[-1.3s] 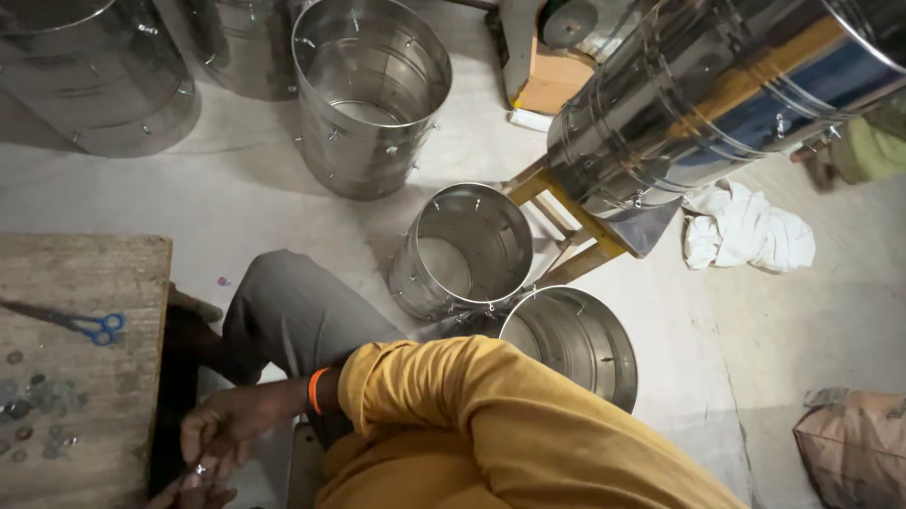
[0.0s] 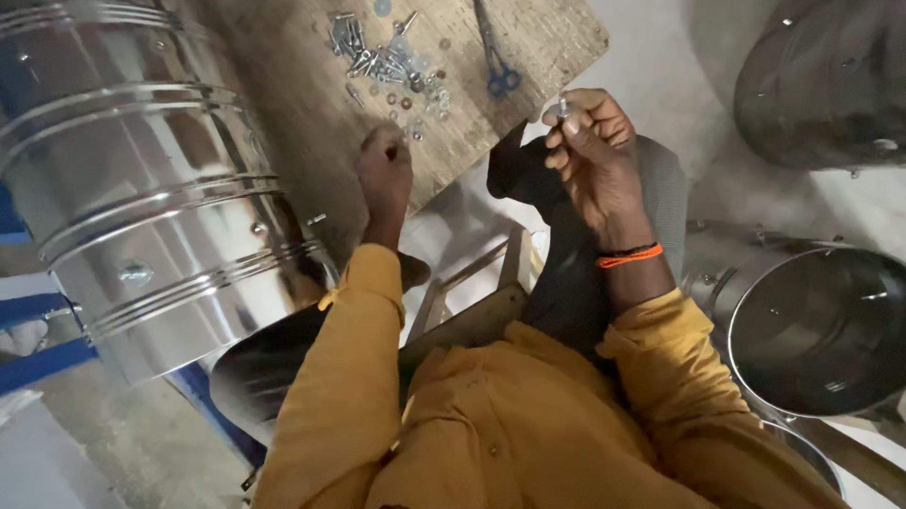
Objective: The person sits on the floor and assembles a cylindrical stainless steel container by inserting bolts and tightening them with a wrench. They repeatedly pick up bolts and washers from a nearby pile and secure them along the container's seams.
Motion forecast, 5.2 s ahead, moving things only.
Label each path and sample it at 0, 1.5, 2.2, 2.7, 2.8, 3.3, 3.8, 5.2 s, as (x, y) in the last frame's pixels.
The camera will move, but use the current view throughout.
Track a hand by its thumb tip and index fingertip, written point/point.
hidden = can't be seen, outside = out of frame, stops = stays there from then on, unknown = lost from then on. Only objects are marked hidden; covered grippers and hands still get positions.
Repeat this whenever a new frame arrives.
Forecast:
small steel bolt with washer: (562, 109) (497, 122) (344, 210) (273, 227) (269, 233) (256, 254) (256, 243) (260, 242)
left hand: (403, 146)/(398, 137) (449, 165)/(448, 154) (355, 291)/(357, 281) (293, 291)/(292, 287) (277, 286)/(261, 274) (304, 223)/(296, 211) (286, 228)/(282, 210) (274, 232)/(273, 205)
right hand: (570, 119)/(565, 102) (514, 135)/(504, 117) (369, 210)/(359, 196) (288, 222)/(272, 213) (287, 229)/(270, 219) (259, 253)/(253, 245) (260, 245)/(260, 242) (267, 247)/(277, 232)

